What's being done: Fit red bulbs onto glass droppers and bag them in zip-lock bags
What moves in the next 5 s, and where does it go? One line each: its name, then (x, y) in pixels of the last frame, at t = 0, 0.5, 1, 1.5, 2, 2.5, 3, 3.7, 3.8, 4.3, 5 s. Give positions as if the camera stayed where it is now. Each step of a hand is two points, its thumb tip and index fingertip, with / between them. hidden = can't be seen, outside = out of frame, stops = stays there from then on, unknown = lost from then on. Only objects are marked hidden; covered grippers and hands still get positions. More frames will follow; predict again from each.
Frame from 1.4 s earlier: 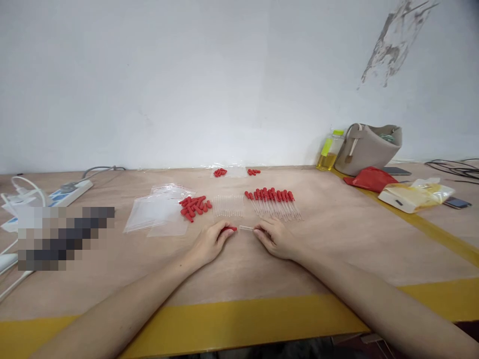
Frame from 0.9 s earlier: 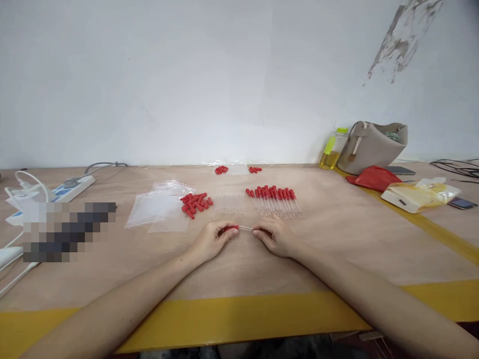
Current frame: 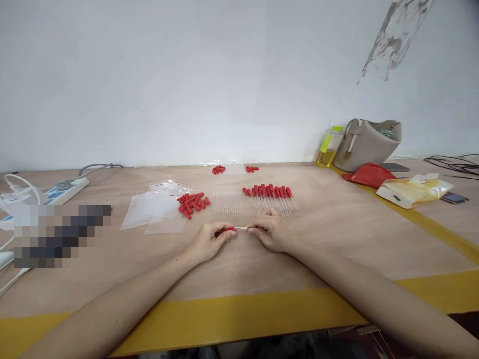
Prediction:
red rubber bulb: (230, 229) (230, 234) (230, 237) (232, 229) (250, 186) hidden hidden hidden hidden hidden hidden
glass dropper tube: (244, 228) (245, 230) (245, 235) (243, 231) (258, 195) hidden hidden hidden hidden hidden hidden
red rubber bulb: hidden hidden hidden hidden hidden hidden hidden (183, 213) (183, 213) (228, 225) (231, 224)
glass dropper tube: hidden hidden hidden hidden hidden hidden hidden (259, 197) (258, 202) (249, 221) (245, 225)
left hand: (235, 232)/(235, 236) (237, 236)/(239, 240) (238, 239)/(238, 242) (234, 233)/(239, 225) (229, 230)/(219, 239) (227, 232)/(220, 236) (227, 231)/(223, 232) (187, 216)/(184, 217) (187, 217)/(187, 214) (232, 228)/(224, 228) (235, 225)/(238, 229)
right hand: (251, 229)/(249, 231) (252, 228)/(248, 229) (250, 234)/(255, 243) (249, 233)/(250, 240) (256, 193)/(262, 202) (251, 197)/(259, 200) (243, 203)/(246, 200) (260, 201)/(261, 204) (262, 208)/(263, 210) (257, 225)/(251, 224) (251, 228)/(247, 230)

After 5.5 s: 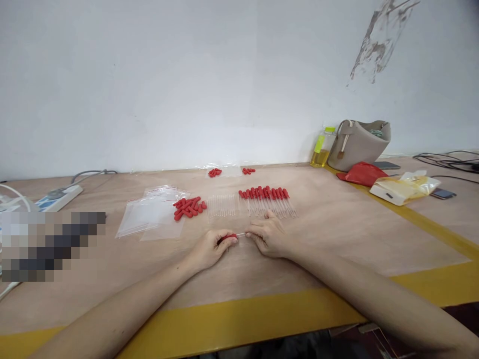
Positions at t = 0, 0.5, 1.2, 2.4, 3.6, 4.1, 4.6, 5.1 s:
red rubber bulb: (229, 236) (229, 233) (247, 194) hidden hidden hidden hidden hidden
glass dropper tube: (244, 234) (242, 233) (253, 204) hidden hidden hidden hidden hidden
red rubber bulb: hidden hidden hidden (198, 206) (227, 227) (226, 229) (226, 233) (226, 233)
glass dropper tube: hidden hidden hidden (254, 201) (245, 222) (241, 229) (240, 232) (239, 234)
left hand: (237, 238)/(234, 249) (234, 237)/(238, 230) (230, 238)/(221, 243) (204, 207)/(200, 209) (229, 228)/(231, 223) (230, 231)/(231, 235) (234, 235)/(232, 242) (232, 239)/(233, 232)
right hand: (250, 234)/(249, 238) (249, 233)/(248, 236) (250, 199)/(257, 202) (259, 205)/(257, 205) (252, 224)/(250, 227) (247, 230)/(244, 234) (245, 230)/(246, 236) (243, 233)/(247, 237)

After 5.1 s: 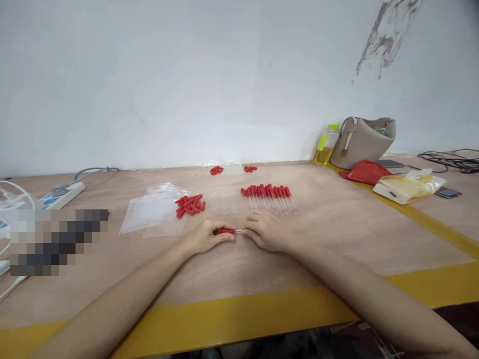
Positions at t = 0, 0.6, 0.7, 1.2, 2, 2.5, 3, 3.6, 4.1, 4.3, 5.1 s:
red rubber bulb: (228, 230) (239, 190) (239, 190) hidden hidden hidden hidden hidden hidden hidden hidden
glass dropper tube: (241, 231) (243, 201) (242, 201) hidden hidden hidden hidden hidden hidden hidden hidden
red rubber bulb: hidden hidden hidden hidden (196, 208) (230, 228) (232, 226) (234, 231) (234, 236) (235, 236) (243, 186)
glass dropper tube: hidden hidden hidden hidden hidden (262, 195) (249, 221) (247, 230) (247, 234) (248, 236) (247, 197)
left hand: (234, 236)/(235, 229) (229, 232)/(215, 237) (229, 233)/(214, 237) (229, 233)/(213, 237) (203, 207)/(199, 208) (225, 228)/(226, 228) (236, 228)/(235, 220) (237, 232)/(239, 238) (240, 238)/(242, 241) (241, 239)/(243, 241) (224, 224)/(212, 235)
right hand: (245, 230)/(248, 234) (241, 196)/(244, 198) (240, 195)/(244, 197) (235, 196)/(240, 197) (237, 198)/(241, 202) (267, 202)/(262, 194) (257, 224)/(253, 226) (253, 229)/(249, 232) (252, 232)/(255, 239) (251, 234)/(255, 241) (244, 195)/(248, 200)

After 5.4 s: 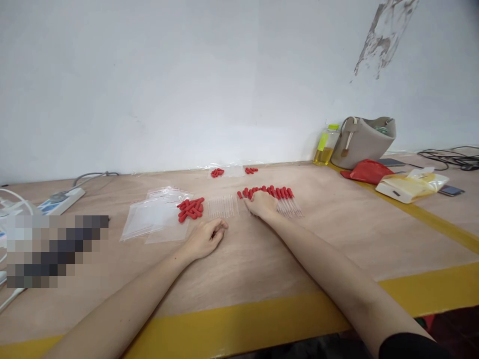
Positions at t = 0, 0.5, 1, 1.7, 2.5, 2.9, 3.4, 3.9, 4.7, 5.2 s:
red rubber bulb: hidden hidden (196, 213) (221, 222) (232, 229) (235, 236) (234, 233) (245, 186) hidden hidden
glass dropper tube: hidden hidden (255, 199) (255, 217) (247, 228) (249, 233) (247, 233) (252, 197) hidden hidden
left hand: (223, 229)/(226, 230) (228, 230)/(218, 237) (201, 215)/(202, 213) (228, 220)/(224, 224) (237, 231)/(237, 235) (242, 238)/(241, 242) (241, 237)/(242, 239) (232, 232)/(231, 229) (232, 232)/(232, 232) (199, 210)/(195, 211)
right hand: (246, 198)/(252, 202) (236, 202)/(240, 202) (257, 202)/(256, 201) (261, 219)/(259, 221) (254, 230)/(255, 234) (254, 232)/(257, 236) (251, 233)/(254, 240) (251, 200)/(255, 207) (239, 199)/(249, 200) (234, 205)/(237, 203)

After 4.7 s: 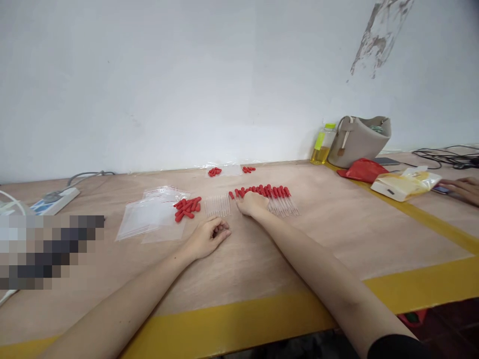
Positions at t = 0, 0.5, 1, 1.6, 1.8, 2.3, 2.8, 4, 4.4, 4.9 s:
red rubber bulb: hidden (185, 210) (188, 212) (229, 226) (232, 225) (231, 227) (233, 236) (255, 183) (248, 192) hidden
glass dropper tube: hidden hidden (240, 195) (250, 220) (248, 222) (246, 226) (247, 233) (264, 193) (253, 202) hidden
left hand: (229, 232)/(228, 231) (196, 209)/(192, 211) (195, 215)/(195, 214) (234, 229)/(228, 228) (233, 230)/(233, 220) (237, 230)/(236, 233) (239, 239)/(242, 241) (221, 224)/(227, 224) (226, 232)/(219, 239) (225, 228)/(216, 235)
right hand: (236, 198)/(246, 199) (231, 204)/(234, 202) (243, 199)/(245, 201) (259, 223)/(258, 226) (256, 225)/(256, 229) (251, 229)/(253, 234) (254, 231)/(254, 234) (265, 195)/(264, 201) (253, 198)/(256, 201) (235, 198)/(239, 201)

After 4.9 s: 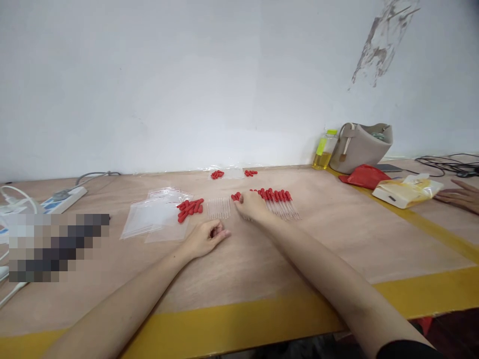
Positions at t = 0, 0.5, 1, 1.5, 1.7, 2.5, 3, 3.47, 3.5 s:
red rubber bulb: hidden (181, 215) (225, 223) (235, 230) (234, 229) (233, 237) (233, 240) (233, 233) (234, 233)
glass dropper tube: hidden hidden (250, 200) (250, 224) (249, 228) (247, 236) (247, 239) (246, 235) (248, 235)
left hand: (227, 230)/(218, 237) (185, 218)/(177, 218) (226, 227)/(227, 229) (239, 236)/(237, 235) (240, 236)/(238, 236) (238, 237)/(241, 241) (240, 243)/(242, 246) (237, 237)/(240, 233) (236, 236)/(239, 228)
right hand: (238, 201)/(241, 203) (228, 207)/(229, 205) (261, 208)/(255, 204) (259, 227)/(256, 229) (257, 231)/(255, 234) (254, 237)/(254, 241) (253, 238)/(258, 246) stops

